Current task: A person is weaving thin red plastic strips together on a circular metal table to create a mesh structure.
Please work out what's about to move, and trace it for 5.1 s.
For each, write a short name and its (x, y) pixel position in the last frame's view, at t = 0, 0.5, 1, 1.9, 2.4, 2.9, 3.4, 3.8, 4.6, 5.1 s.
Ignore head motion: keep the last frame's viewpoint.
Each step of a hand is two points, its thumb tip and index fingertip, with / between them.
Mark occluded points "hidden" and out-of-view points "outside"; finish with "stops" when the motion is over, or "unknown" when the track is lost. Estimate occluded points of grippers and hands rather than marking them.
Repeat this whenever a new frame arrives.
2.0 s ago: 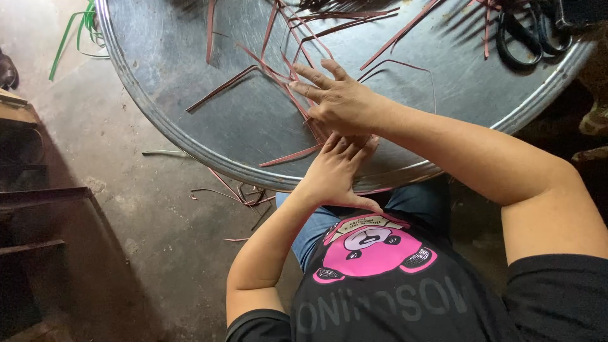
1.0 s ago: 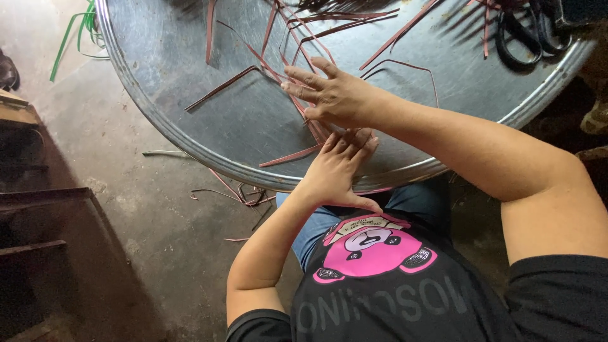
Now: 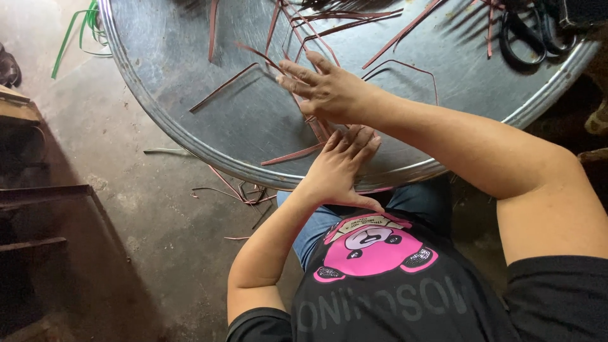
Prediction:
woven mesh of red plastic strips: (318, 127) (318, 127) (319, 130) (319, 131) (319, 128) (319, 127) (318, 132) (321, 126) (322, 116) (327, 107)
right hand: (314, 102)/(310, 105) (326, 115)/(317, 121) (310, 111)/(311, 116) (303, 125)/(307, 117) (311, 108)/(311, 110) (275, 67)/(272, 76) (263, 78)/(259, 82) (269, 92)/(261, 100) (301, 76)/(304, 69) (388, 77)/(391, 64)

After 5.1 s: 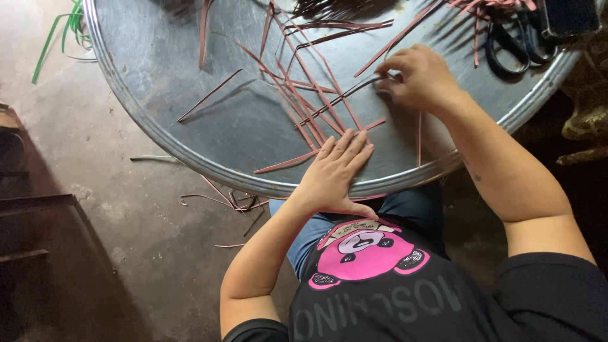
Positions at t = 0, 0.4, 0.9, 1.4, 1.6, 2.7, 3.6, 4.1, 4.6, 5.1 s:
thin red plastic strip: (372, 80) (368, 82) (347, 98) (341, 105) (343, 104) (352, 97) (331, 122) (317, 132) stops
right hand: (378, 85)/(380, 73) (378, 76)/(373, 76) (359, 90)/(351, 90) (345, 114)/(343, 91) (370, 125)/(362, 97) (395, 74)/(372, 76) (360, 115)/(348, 101) (367, 108)/(362, 106) (362, 112)/(354, 109) (378, 105)/(374, 101)

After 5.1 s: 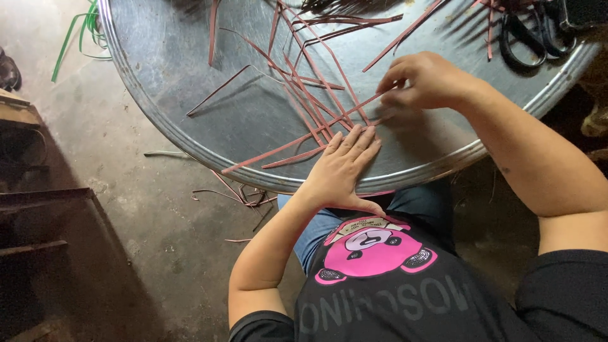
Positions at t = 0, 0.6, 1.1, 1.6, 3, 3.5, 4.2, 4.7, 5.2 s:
thin red plastic strip: (321, 128) (334, 119) (328, 120) stops
right hand: (386, 100)/(381, 96) (373, 99)/(379, 106) (331, 82)/(335, 82) (316, 81)/(313, 83) (310, 62)/(311, 65) (294, 37)/(287, 45) unknown

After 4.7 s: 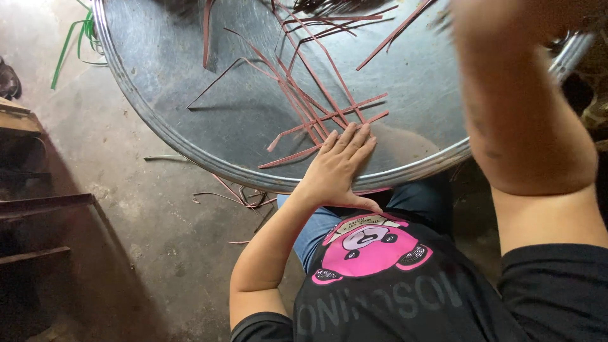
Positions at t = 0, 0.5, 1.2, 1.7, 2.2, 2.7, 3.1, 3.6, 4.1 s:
thin red plastic strip: hidden (387, 22) (382, 54) (367, 62) (362, 71) (363, 64) (391, 52) (384, 58) (387, 59)

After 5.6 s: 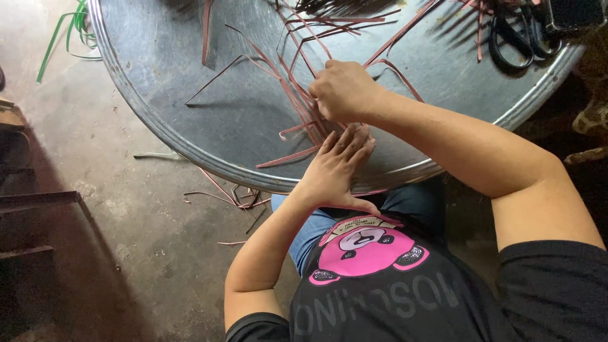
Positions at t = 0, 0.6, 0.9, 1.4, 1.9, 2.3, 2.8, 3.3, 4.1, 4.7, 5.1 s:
thin red plastic strip: (382, 62) (384, 72) (390, 68) (382, 74) (382, 72) (382, 70) (382, 67) (382, 72) (379, 84) (383, 81) (378, 71)
right hand: (323, 99)/(329, 101) (324, 94)/(325, 95) (332, 100)/(334, 98) (339, 97)/(331, 107) (326, 100)/(328, 107) (319, 104)/(321, 109) (364, 72)/(364, 69) (369, 76)/(364, 72) (383, 104)/(404, 92) (402, 85)/(391, 78) (407, 72)/(389, 69)

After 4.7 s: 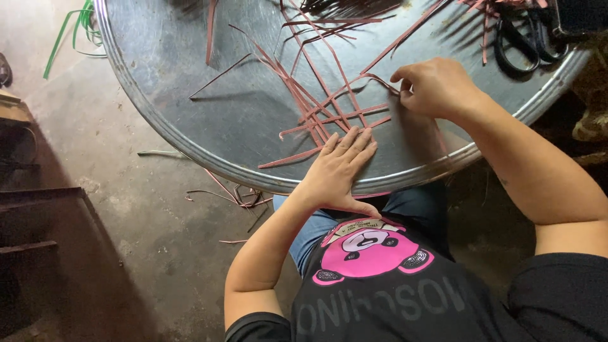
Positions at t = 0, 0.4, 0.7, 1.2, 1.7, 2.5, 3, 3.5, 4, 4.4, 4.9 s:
thin red plastic strip: (386, 85) (380, 74) (376, 76) (377, 75) (371, 71) (367, 60) (364, 56) (369, 61) (371, 74) (400, 172) (400, 172)
right hand: (405, 89)/(394, 81) (410, 76)/(392, 72) (364, 87)/(357, 88) (307, 121)/(310, 119) (299, 104)/(311, 104) (296, 85)/(300, 89) (296, 86)/(292, 93) (297, 86)/(299, 84) (303, 78)/(302, 81) (306, 88)/(271, 56) (260, 72)/(275, 66)

